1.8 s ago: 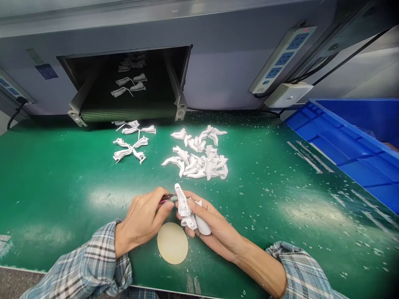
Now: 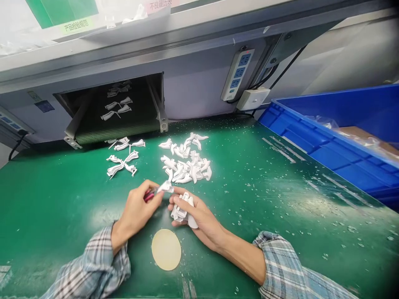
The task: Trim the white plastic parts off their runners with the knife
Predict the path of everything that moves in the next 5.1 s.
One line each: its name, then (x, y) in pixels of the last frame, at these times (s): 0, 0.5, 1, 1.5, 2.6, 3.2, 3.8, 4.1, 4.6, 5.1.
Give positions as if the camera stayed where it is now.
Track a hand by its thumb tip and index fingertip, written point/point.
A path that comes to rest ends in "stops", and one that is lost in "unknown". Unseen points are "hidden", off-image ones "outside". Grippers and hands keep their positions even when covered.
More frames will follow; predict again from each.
pink-handled knife: (150, 195) (159, 216) (160, 220) (157, 221) (152, 209) (157, 202) (162, 212) (160, 208) (149, 210) (144, 205)
bunch of white plastic parts: (184, 210) (185, 211) (185, 213) (184, 216) (181, 215) (185, 215) (185, 215) (184, 216) (180, 218) (178, 226)
white plastic part: (165, 188) (173, 212) (172, 214) (170, 214) (167, 208) (172, 205) (173, 204) (171, 205) (166, 200) (162, 210)
left hand: (161, 189)/(158, 191) (169, 217)/(162, 219) (171, 220)/(158, 228) (169, 219)/(160, 228) (162, 210)/(151, 213) (157, 206)/(161, 204) (163, 214)/(170, 212) (161, 211)/(165, 209) (158, 202)/(154, 204) (152, 199)/(160, 194)
right hand: (173, 198)/(169, 190) (172, 212)/(167, 205) (173, 212)/(166, 206) (171, 215)/(166, 209) (166, 210)/(171, 211) (173, 196)/(169, 204) (174, 196)/(168, 200) (172, 196)/(168, 205) (170, 201)/(164, 199) (165, 208)/(157, 211)

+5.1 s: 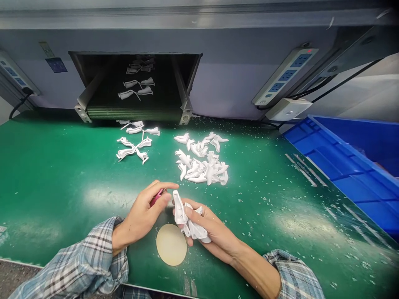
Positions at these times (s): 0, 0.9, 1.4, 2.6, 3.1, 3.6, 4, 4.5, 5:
pink-handled knife: (158, 197) (170, 205) (172, 214) (163, 175) (164, 207) (170, 216) (172, 216) (173, 217) (175, 219)
bunch of white plastic parts: (196, 228) (200, 228) (201, 230) (209, 211) (201, 212) (205, 216) stops
white plastic part: (179, 208) (183, 208) (184, 217) hidden hidden hidden hidden hidden hidden
white plastic part: (182, 171) (182, 171) (182, 171) (177, 177) (186, 206) (188, 214) (189, 214) (188, 215) (186, 216)
left hand: (169, 193)/(176, 189) (187, 224)/(170, 211) (189, 234)/(168, 224) (174, 178)/(171, 174) (183, 214)/(178, 202) (185, 218)/(168, 221) (185, 221)/(170, 225) (186, 221)/(173, 226) (184, 223)/(170, 229)
right hand: (183, 206)/(170, 205) (186, 204)/(173, 201) (187, 211)/(175, 208) (197, 194)/(193, 194) (186, 207)/(180, 202) (191, 211)/(185, 205) (191, 210)/(187, 205) (190, 211)/(185, 207) (187, 213)/(184, 209)

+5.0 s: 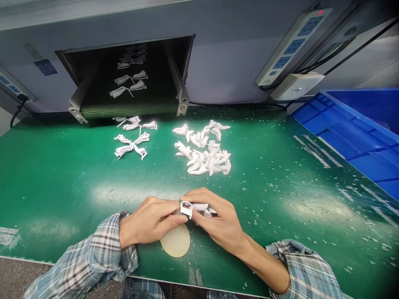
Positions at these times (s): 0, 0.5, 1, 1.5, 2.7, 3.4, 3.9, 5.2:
pink-handled knife: (175, 213) (164, 195) (166, 196) (168, 198) (176, 199) (156, 191) (170, 189) (160, 203)
bunch of white plastic parts: (204, 209) (198, 216) (199, 213) (200, 213) (201, 215) (199, 222) stops
white plastic part: (186, 209) (183, 198) (182, 197) (182, 198) (187, 195) (178, 194) stops
left hand: (185, 216)/(171, 223) (174, 197)/(172, 193) (178, 199)/(162, 200) (176, 201)/(163, 204) (176, 202)/(178, 203) (170, 190)/(170, 189) (164, 189)/(167, 193) (176, 205)/(162, 212)
right hand: (188, 206)/(183, 202) (183, 203)/(179, 199) (184, 201)/(183, 200) (183, 201)/(184, 200) (191, 191)/(182, 192) (187, 197)/(177, 190) (188, 193)/(178, 196) (188, 194)/(179, 195)

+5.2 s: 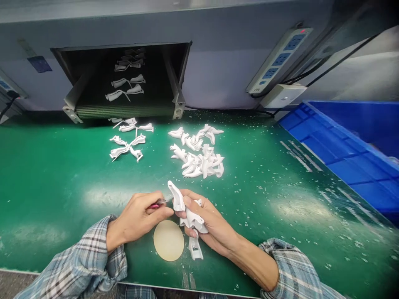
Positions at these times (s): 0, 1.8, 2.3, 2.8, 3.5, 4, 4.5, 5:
pink-handled knife: (156, 205) hidden (152, 205) (134, 177) (105, 168) (133, 185) (140, 186) (142, 186)
white plastic runner with parts: (128, 146) (128, 146) (128, 146) (128, 146) (136, 149) (165, 196) (167, 196) (163, 196)

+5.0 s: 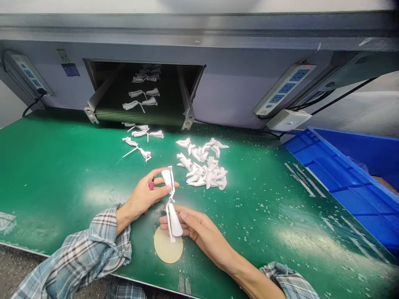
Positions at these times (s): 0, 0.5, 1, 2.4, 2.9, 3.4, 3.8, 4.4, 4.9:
pink-handled knife: (151, 188) (153, 185) (154, 180) (121, 166) (142, 185) (145, 186) (147, 186) (158, 192) (156, 212)
white plastic runner with parts: (171, 199) (168, 199) (174, 191) (120, 178) stops
white plastic runner with parts: (138, 148) (138, 148) (138, 148) (180, 173) (176, 200) (171, 198) (167, 199) (171, 195) (177, 206)
white plastic part: hidden hidden (165, 181) (176, 169) stops
left hand: (173, 186)/(169, 171) (173, 188)/(170, 175) (166, 185)/(166, 167) (123, 167)/(121, 171) (164, 176)/(165, 169) (162, 173)/(163, 166) (168, 181)/(167, 170) (164, 190)/(168, 172) (175, 208)/(188, 207)
right hand: (180, 210)/(165, 208) (174, 218)/(160, 210) (175, 207)/(168, 204) (182, 173)/(170, 179) (187, 200)/(169, 209) (178, 213)/(164, 209) (177, 204)/(161, 209) (176, 205)/(163, 206) (180, 192)/(173, 188)

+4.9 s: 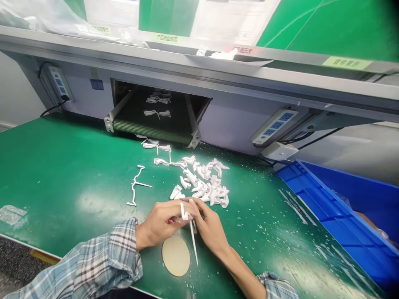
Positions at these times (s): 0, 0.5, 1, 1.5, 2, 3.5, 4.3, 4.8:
pink-handled knife: (171, 220) (112, 189) (145, 180) (158, 196) (165, 203) (162, 207) (110, 173) (151, 199)
white plastic runner with parts: (189, 218) (135, 183) stops
white plastic runner with parts: (170, 164) (169, 164) (180, 178) (187, 210) (184, 212) (176, 204) (118, 174) (113, 176)
white plastic runner with parts: (157, 147) (157, 147) (157, 147) (157, 147) (157, 147) (157, 147) (158, 148) (180, 199)
left hand: (191, 217)/(201, 218) (133, 177)/(134, 178) (154, 173)/(152, 171) (179, 190)/(171, 197) (189, 204)/(183, 190) (177, 197)/(184, 197) (120, 167)/(117, 172) (167, 195)/(165, 180)
right hand: (190, 204)/(182, 200) (173, 164)/(173, 159) (184, 185)/(180, 186) (198, 214)/(182, 216) (182, 229)/(178, 216) (189, 196)/(185, 193) (158, 153)/(160, 148) (185, 207)/(173, 207)

